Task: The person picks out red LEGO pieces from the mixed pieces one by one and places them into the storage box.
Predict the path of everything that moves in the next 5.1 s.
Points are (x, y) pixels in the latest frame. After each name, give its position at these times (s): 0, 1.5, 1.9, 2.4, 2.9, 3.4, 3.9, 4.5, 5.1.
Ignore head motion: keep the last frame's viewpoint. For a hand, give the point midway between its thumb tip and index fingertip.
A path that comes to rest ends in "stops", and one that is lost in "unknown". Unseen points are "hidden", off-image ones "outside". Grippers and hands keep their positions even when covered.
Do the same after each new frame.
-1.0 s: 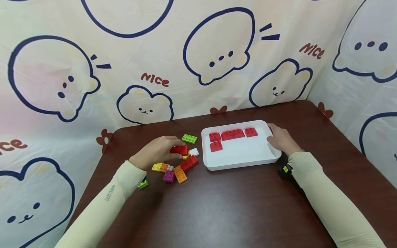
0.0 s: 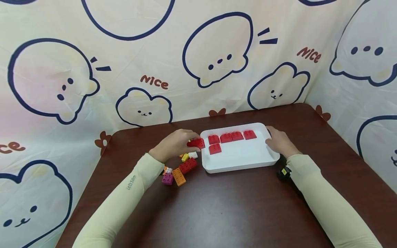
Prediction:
red 2x4 LEGO brick: (197, 143) (224, 138) (228, 138) (230, 140) (233, 142) (234, 142) stops
left hand: (196, 146) (223, 141) (226, 139) (229, 142) (231, 142) (232, 144) (232, 144) stops

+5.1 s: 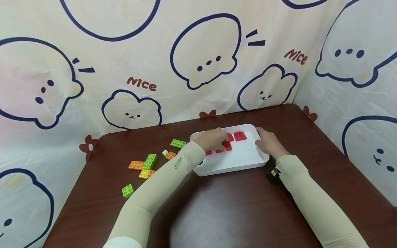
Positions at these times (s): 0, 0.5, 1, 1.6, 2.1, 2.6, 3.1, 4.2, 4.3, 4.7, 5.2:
left hand: (223, 149) (222, 147) (219, 141) (206, 141) (196, 141) (187, 143) (180, 149) (178, 166) stops

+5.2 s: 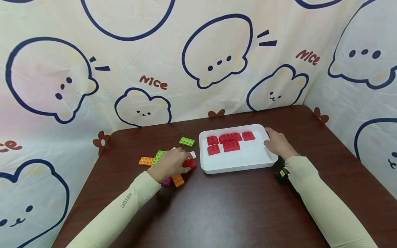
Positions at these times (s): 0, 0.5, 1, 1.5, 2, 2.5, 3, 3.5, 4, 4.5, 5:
red 2x4 LEGO brick: (189, 164) (189, 158) (193, 151) (202, 146) (212, 141) (222, 139) (233, 137) (240, 138) (247, 137) (252, 139) (253, 141)
left hand: (187, 166) (188, 160) (193, 153) (202, 148) (212, 145) (222, 143) (232, 140) (238, 140) (246, 139) (250, 142) (250, 142)

